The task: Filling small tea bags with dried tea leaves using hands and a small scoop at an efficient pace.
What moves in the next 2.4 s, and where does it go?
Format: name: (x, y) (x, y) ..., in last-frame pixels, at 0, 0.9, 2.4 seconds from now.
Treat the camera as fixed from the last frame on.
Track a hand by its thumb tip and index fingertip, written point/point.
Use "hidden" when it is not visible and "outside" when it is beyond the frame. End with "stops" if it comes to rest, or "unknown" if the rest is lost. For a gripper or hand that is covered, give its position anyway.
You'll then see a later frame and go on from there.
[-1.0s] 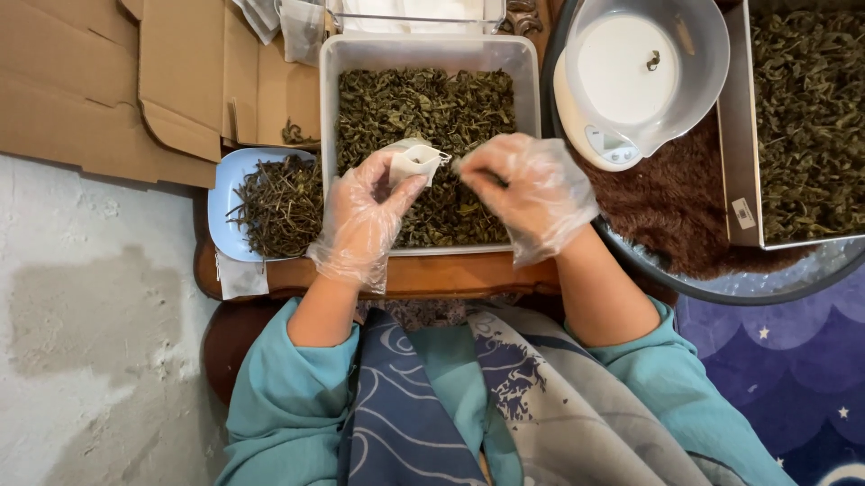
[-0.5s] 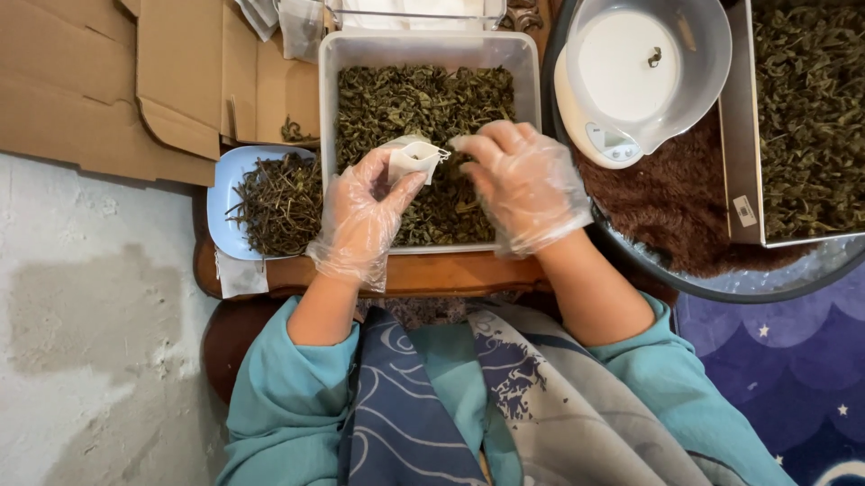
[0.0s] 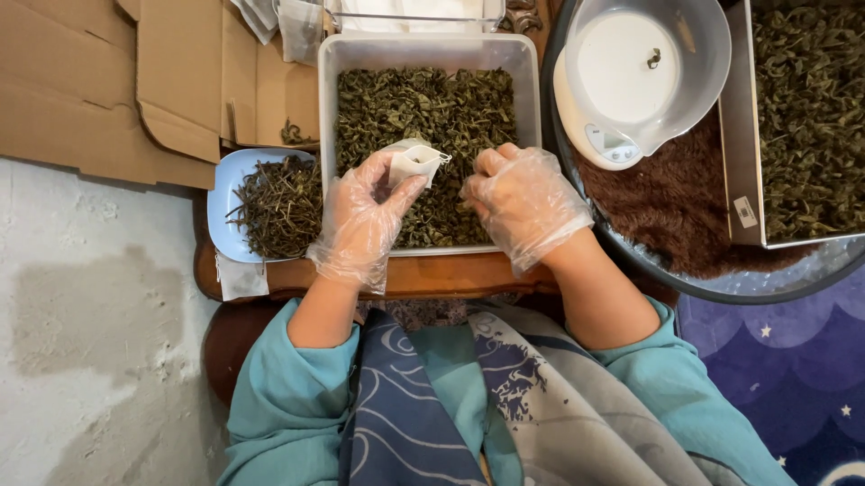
small white tea bag: (414, 162) (427, 173) (425, 177)
left hand: (426, 174)/(413, 159) (433, 186)/(425, 169) (434, 193)/(431, 178)
right hand: (473, 201)/(478, 194) (477, 162)/(479, 158) (440, 191)/(442, 178)

